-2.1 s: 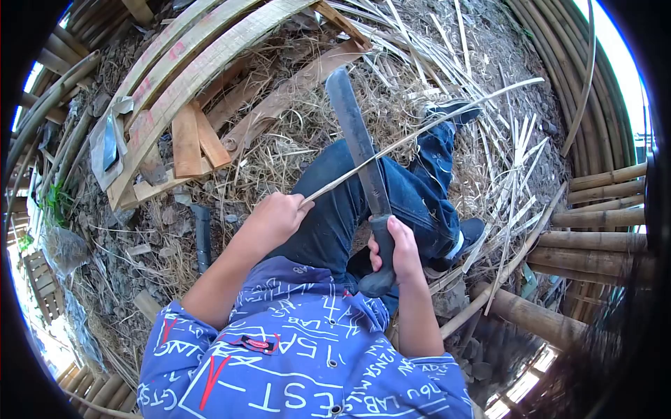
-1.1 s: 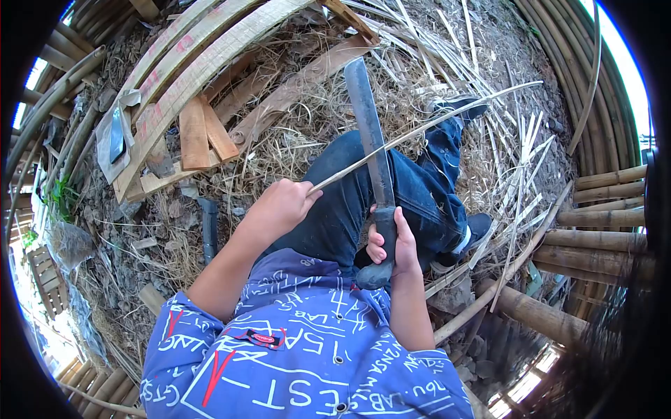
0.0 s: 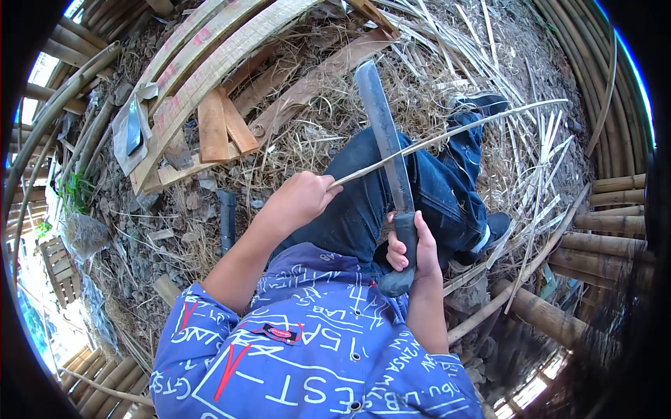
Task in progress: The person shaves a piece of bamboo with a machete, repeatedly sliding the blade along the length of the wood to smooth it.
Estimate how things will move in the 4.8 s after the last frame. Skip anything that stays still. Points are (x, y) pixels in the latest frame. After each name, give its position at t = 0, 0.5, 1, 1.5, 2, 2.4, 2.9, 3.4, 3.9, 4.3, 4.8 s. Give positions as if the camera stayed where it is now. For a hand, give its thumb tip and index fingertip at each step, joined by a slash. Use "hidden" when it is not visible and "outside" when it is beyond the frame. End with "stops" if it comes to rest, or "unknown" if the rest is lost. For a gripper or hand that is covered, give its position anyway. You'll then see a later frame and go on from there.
machete with black handle: (395, 173) (395, 180) (392, 182) (390, 181) (391, 184) (396, 197) (395, 202) (392, 196) (388, 190) (387, 181) (401, 164)
long thin bamboo strip: (440, 137) (441, 144) (438, 147) (437, 149) (442, 155) (443, 156) (442, 162) (443, 156) (440, 147) (437, 137) (434, 113)
left hand: (340, 187)/(330, 187) (340, 188)/(328, 189) (339, 188)/(324, 189) (338, 188)/(325, 187) (339, 188)/(324, 187) (340, 192)/(325, 193) (343, 194)/(327, 194) (343, 194)/(328, 195) (345, 200)/(328, 202) (352, 204)/(333, 212) (352, 189)/(342, 191)
right hand: (419, 208)/(391, 218) (419, 215)/(397, 229) (417, 216)/(388, 231) (416, 215)/(385, 235) (417, 221)/(385, 241) (409, 246)/(395, 262) (419, 244)/(393, 263) (415, 240)/(390, 259) (412, 234)/(386, 253) (410, 228)/(387, 245) (392, 236)/(397, 238)

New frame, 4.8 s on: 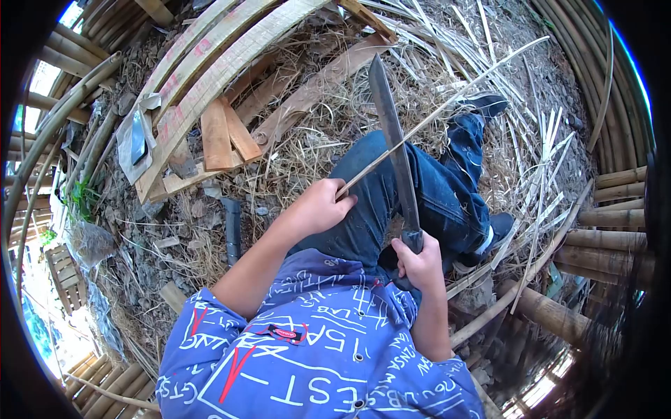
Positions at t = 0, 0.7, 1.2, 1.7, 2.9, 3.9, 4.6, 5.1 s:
machete with black handle: (402, 168) (408, 165) (404, 165) (401, 160) (410, 154) (443, 162) (499, 176) (584, 233)
long thin bamboo strip: (432, 116) (435, 123) (437, 124) (436, 121) (443, 113) (470, 114) (436, 109) (424, 91)
left hand: (354, 194)/(344, 196) (368, 201)/(349, 208) (365, 208)/(342, 203) (362, 207)/(342, 201) (368, 208)/(348, 198) (389, 232)/(396, 206) (371, 195)/(365, 184) (385, 192)/(373, 178)
right hand: (395, 239)/(399, 241) (438, 228)/(451, 213) (441, 223)/(448, 204) (443, 211)/(453, 195) (399, 216)/(406, 215) (425, 176)/(426, 172) (436, 228)/(448, 227) (517, 251)/(521, 254)

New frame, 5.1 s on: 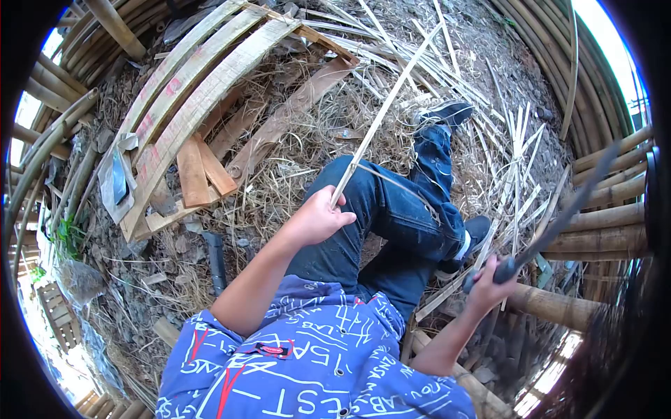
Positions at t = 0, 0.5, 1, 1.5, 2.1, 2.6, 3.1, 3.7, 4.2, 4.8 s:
machete with black handle: (559, 223) (343, 162) (368, 139) (354, 140) (357, 138) (390, 142) (373, 146) (428, 118) (369, 168) (389, 165)
long thin bamboo strip: (382, 113) (394, 113) (396, 129) (391, 123) (396, 130) (408, 145) (404, 146) (391, 166) (396, 163) (399, 168)
left hand: (353, 214)/(341, 203) (353, 222)/(340, 208) (342, 225)/(332, 214) (334, 227)/(325, 216) (330, 236)/(322, 226) (327, 251)/(318, 241) (318, 261)/(310, 248) (282, 285)/(276, 270) (277, 270)/(273, 281) (265, 276)/(262, 282)
right hand: (491, 253)/(497, 254) (376, 223)/(383, 209) (401, 189)/(406, 185) (407, 177)/(413, 173) (402, 182)/(407, 177) (428, 187)/(434, 182) (424, 182)/(430, 178) (462, 160)/(467, 155) (422, 191)/(428, 182) (450, 179)/(452, 172)

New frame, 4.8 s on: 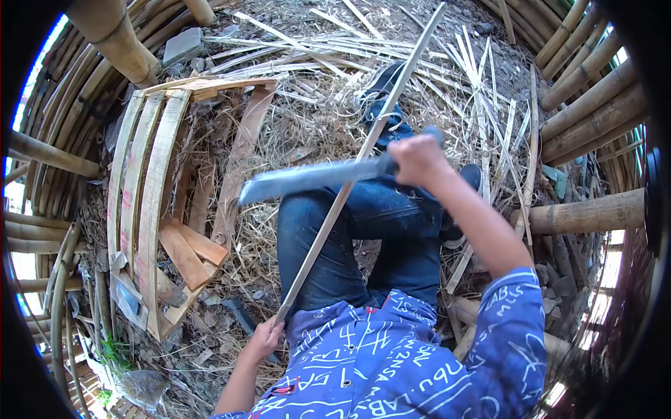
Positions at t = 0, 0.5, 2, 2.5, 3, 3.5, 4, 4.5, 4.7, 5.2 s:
machete with black handle: (338, 173) (369, 111) (368, 122) (359, 147) (354, 162) (359, 141) (392, 49) (402, 52) (383, 56) (385, 67)
long thin bamboo strip: (356, 164) (357, 170) (369, 159) (375, 144) (377, 164) (369, 131) (356, 126) (359, 130) (355, 128) (347, 135)
left hand: (281, 322)/(282, 327) (279, 330)/(280, 331) (282, 329)/(285, 330) (283, 326)/(286, 326) (290, 317)/(286, 324) (290, 312)/(289, 325) (290, 313)/(292, 321) stops
right hand: (405, 155)/(404, 146) (428, 136)/(429, 127) (444, 124)/(445, 116) (427, 137)/(429, 129) (417, 162)/(420, 150) (434, 152)/(438, 140) (458, 100)/(461, 93) (441, 120)/(445, 122) (446, 111)/(448, 107) (447, 100)/(449, 92)

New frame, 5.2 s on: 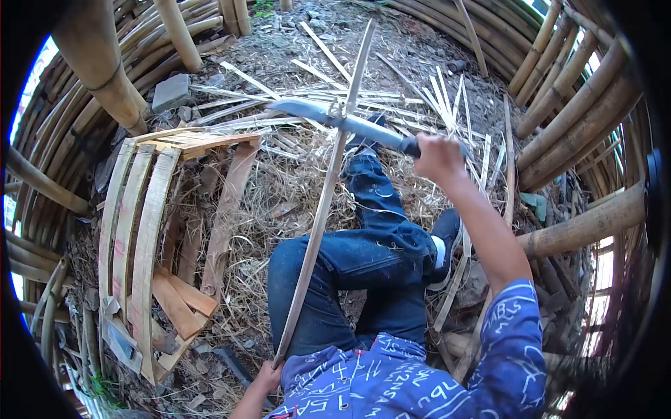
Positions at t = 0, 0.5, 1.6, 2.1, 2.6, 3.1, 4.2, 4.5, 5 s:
machete with black handle: (362, 127) (365, 117) (404, 96) (351, 193) (402, 88) (407, 84) (411, 94) (351, 203) (443, 80)
long thin bamboo strip: (328, 191) (333, 185) (350, 185) (348, 187) (354, 189) (360, 190) (359, 203) (352, 204) (365, 201)
left hand: (283, 359)/(286, 365) (284, 359)/(285, 365) (282, 361)/(283, 366) (283, 362)/(285, 365) (282, 360)/(283, 366) (282, 360)/(282, 368) (278, 372)/(278, 373) (279, 370)/(279, 373) (280, 365)/(281, 368)
right hand: (420, 155)/(422, 147) (425, 146)/(424, 139) (460, 138)/(464, 130) (420, 183)/(421, 182) (454, 119)/(457, 111) (460, 129)/(462, 123) (459, 131)/(462, 126) (418, 200)/(420, 196) (486, 122)/(488, 119)

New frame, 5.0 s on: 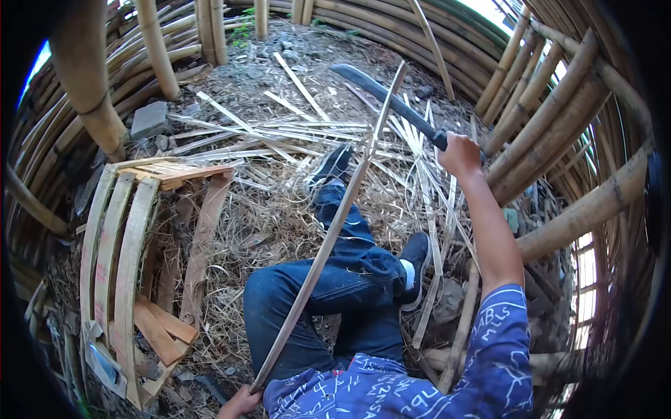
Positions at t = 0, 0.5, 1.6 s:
machete with black handle: (404, 110) (367, 182) (423, 141)
long thin bamboo strip: (334, 229) (325, 224) (335, 243)
right hand: (446, 147)/(448, 143) (432, 173)/(435, 172) (453, 181)/(459, 175)

